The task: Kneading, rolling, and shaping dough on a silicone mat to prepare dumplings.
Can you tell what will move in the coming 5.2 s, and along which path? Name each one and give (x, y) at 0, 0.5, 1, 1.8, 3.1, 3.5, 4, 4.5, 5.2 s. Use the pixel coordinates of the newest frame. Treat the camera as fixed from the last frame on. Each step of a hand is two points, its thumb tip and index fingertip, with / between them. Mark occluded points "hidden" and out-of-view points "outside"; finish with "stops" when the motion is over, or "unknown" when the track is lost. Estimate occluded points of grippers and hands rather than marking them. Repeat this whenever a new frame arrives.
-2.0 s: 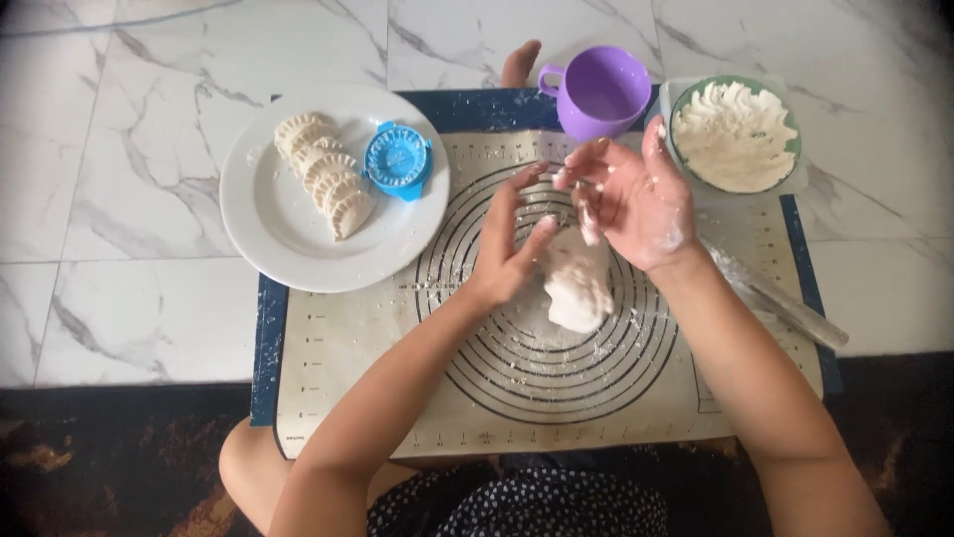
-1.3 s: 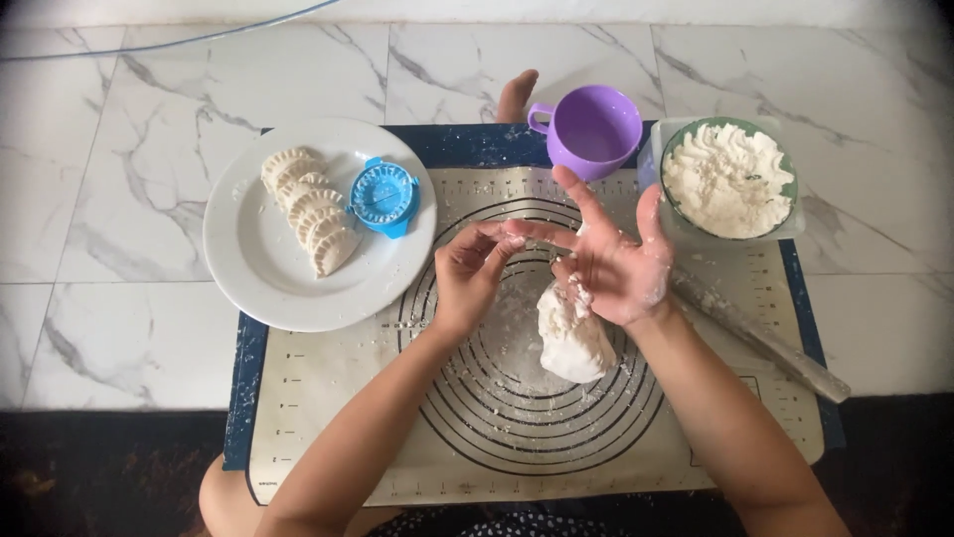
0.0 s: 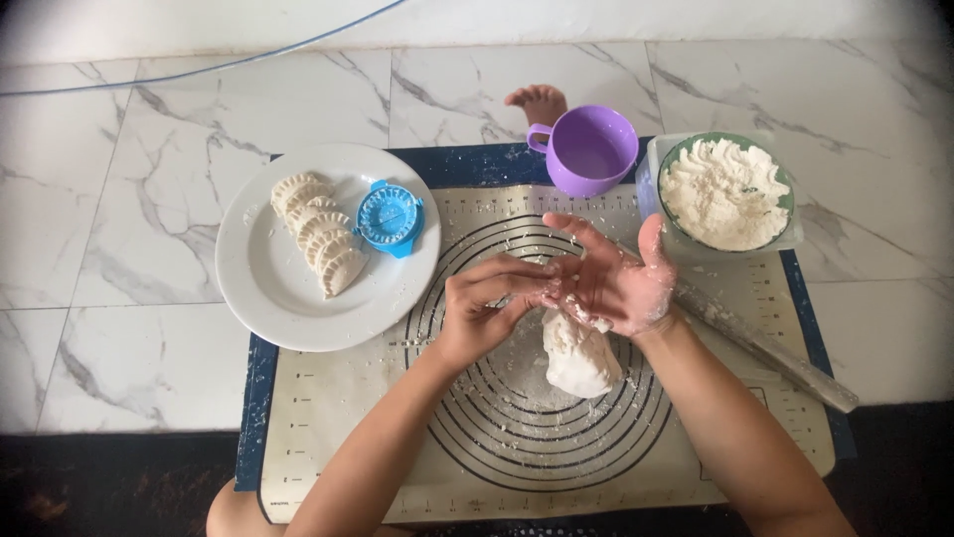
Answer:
left hand: (555, 297)/(554, 287) (546, 284)/(539, 271) (530, 274)/(530, 276) (554, 289)/(551, 273) (556, 298)/(549, 288) (557, 293)/(546, 276) (555, 284)/(546, 266) (545, 282)/(532, 273) (547, 284)/(531, 280)
right hand: (670, 214)/(550, 213) (667, 200)/(553, 201) (660, 204)/(545, 227) (677, 224)/(546, 217) (651, 306)/(531, 239) (693, 268)/(589, 173) (669, 340)/(615, 188) (669, 359)/(625, 196) (587, 424)/(560, 283)

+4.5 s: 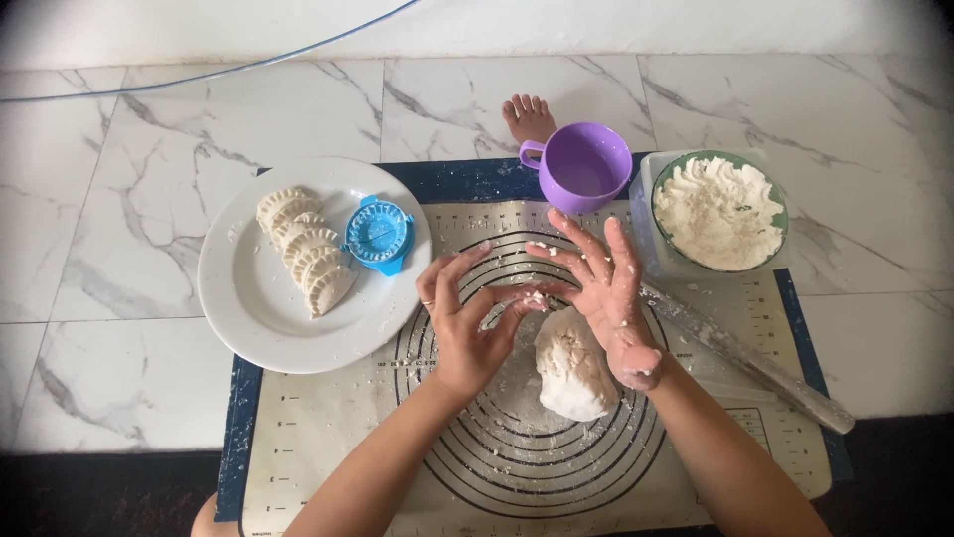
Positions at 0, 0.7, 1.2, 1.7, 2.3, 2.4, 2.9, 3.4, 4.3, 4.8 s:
left hand: (537, 299)/(525, 291) (539, 301)/(523, 297) (547, 318)/(541, 293) (565, 363)/(552, 328) (544, 319)/(531, 274) (558, 327)/(536, 281) (548, 315)/(543, 301) (567, 354)/(588, 325) (530, 292)/(536, 287) (541, 301)/(538, 295)
right hand: (664, 384)/(619, 216) (581, 451)/(553, 308) (604, 412)/(612, 256) (577, 283)/(652, 214) (558, 291)/(609, 244) (550, 299)/(604, 251) (545, 305)/(585, 267) (665, 299)/(656, 179) (624, 403)/(590, 241) (623, 377)/(607, 223)

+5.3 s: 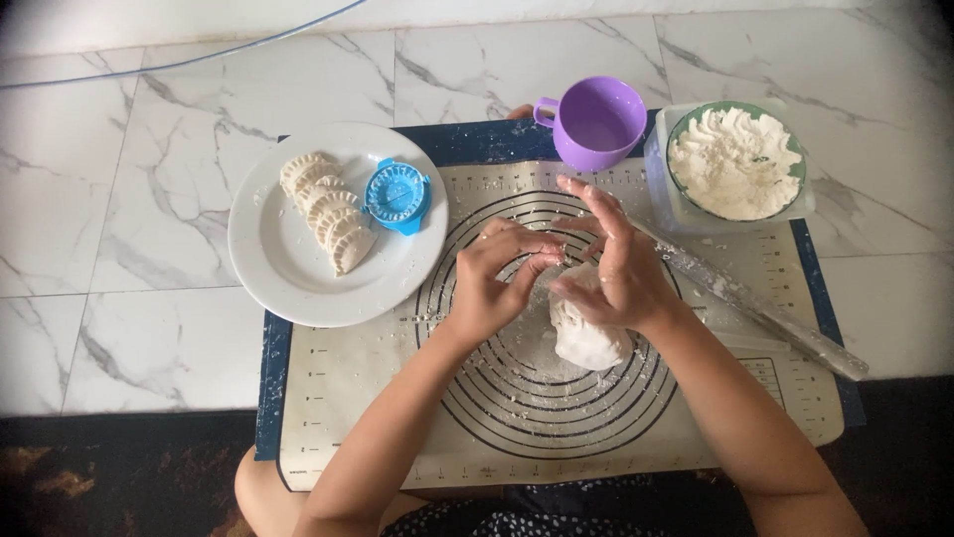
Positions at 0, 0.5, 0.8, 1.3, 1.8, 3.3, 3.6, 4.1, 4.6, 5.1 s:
lump of white dough: (587, 322) (587, 322) (587, 322) (587, 322) (587, 317) (561, 318) (580, 280) (509, 238) (533, 231) (509, 205)
left hand: (562, 257)/(560, 254) (580, 273)/(579, 265) (576, 303)/(592, 261) (574, 297)/(574, 270) (562, 283)/(567, 250) (475, 228)/(499, 210) (457, 219)/(478, 201) (486, 207)/(497, 185) (552, 263)/(525, 188) (532, 211)/(485, 179)
right hand: (551, 290)/(585, 181) (553, 230)/(567, 184) (595, 188)/(648, 133) (612, 188)/(687, 116) (566, 316)/(553, 238) (548, 289)/(563, 293) (568, 237)/(579, 253) (500, 212)/(505, 208) (581, 289)/(567, 265) (584, 282)/(577, 252)

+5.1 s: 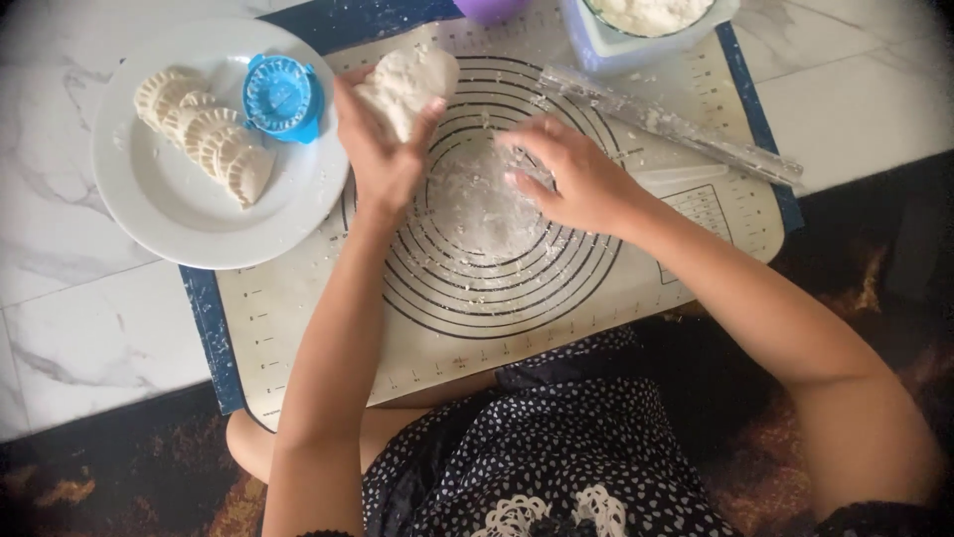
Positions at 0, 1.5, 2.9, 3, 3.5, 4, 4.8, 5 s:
lump of white dough: (405, 92) (458, 200) (460, 163) (459, 167) (453, 162) (456, 170) (449, 168) (448, 169)
left hand: (440, 99)/(377, 71) (435, 175)/(381, 99) (418, 120)/(417, 90) (415, 115)/(424, 109) (411, 102)/(424, 120) (407, 95)/(425, 129) (395, 83)/(417, 144) (394, 79)/(413, 146)
right hand: (514, 171)/(501, 138) (395, 124)/(421, 175) (417, 103)/(447, 104) (405, 104)/(420, 118) (433, 117)/(426, 132) (428, 111)/(431, 136) (424, 83)/(451, 140) (426, 80)/(455, 139)

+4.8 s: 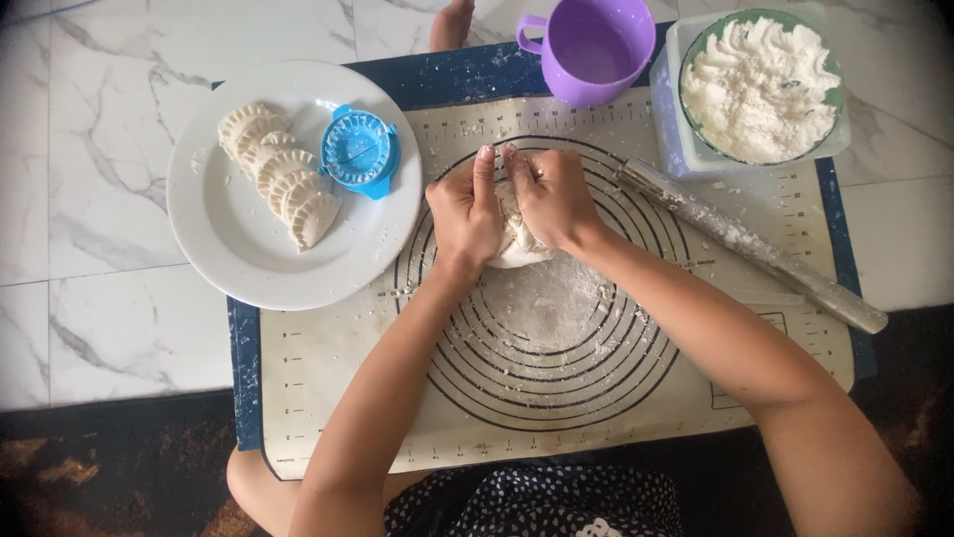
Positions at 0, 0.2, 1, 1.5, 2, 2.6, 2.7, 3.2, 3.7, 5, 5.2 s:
lump of white dough: (514, 230) (513, 231) (520, 234) (509, 220) (520, 255) (522, 262) (527, 264) (527, 259) (522, 248) (512, 238) (510, 226)
left hand: (484, 151)/(491, 209) (484, 148)/(487, 211) (472, 179)/(501, 197) (457, 200)/(455, 167) (505, 220)/(508, 222) (524, 227)/(505, 234) (515, 222)/(508, 235) (516, 213)/(515, 232) (496, 210)/(508, 232) (476, 217)/(467, 156) (478, 213)/(464, 153)
right hand: (509, 150)/(524, 208) (511, 148)/(528, 209) (513, 148)/(535, 213) (539, 149)/(522, 191) (494, 202)/(478, 242) (502, 172)/(503, 243) (500, 169)/(508, 240) (516, 165)/(515, 226) (526, 170)/(519, 226) (491, 184)/(506, 202) (486, 154)/(506, 205)

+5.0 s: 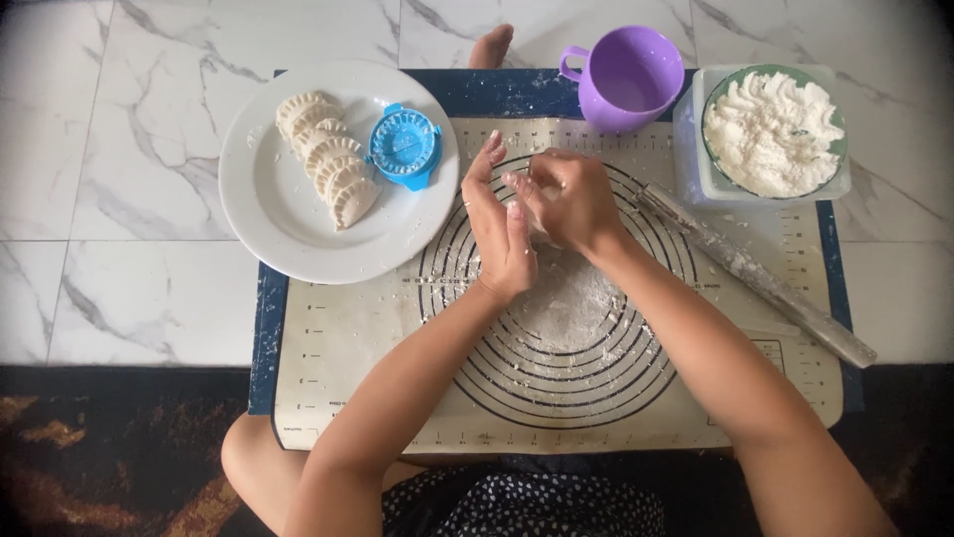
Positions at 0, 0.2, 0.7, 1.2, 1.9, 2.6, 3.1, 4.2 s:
lump of white dough: (537, 227) (536, 215) (537, 199) (518, 251) (524, 237) (528, 214) (543, 185) hidden
left hand: (510, 200)/(504, 147) (512, 197)/(501, 144) (492, 174)/(483, 131) (501, 193)/(480, 166) (462, 185)/(477, 157) (461, 177)/(473, 151) (547, 186)/(520, 133) (536, 149)/(531, 178)
right hand: (518, 178)/(531, 196) (519, 148)/(531, 198) (505, 127)/(531, 172) (526, 225)/(529, 225) (513, 183)/(541, 212) (497, 128)/(537, 180) (556, 190)/(550, 149) (543, 160)/(544, 187)

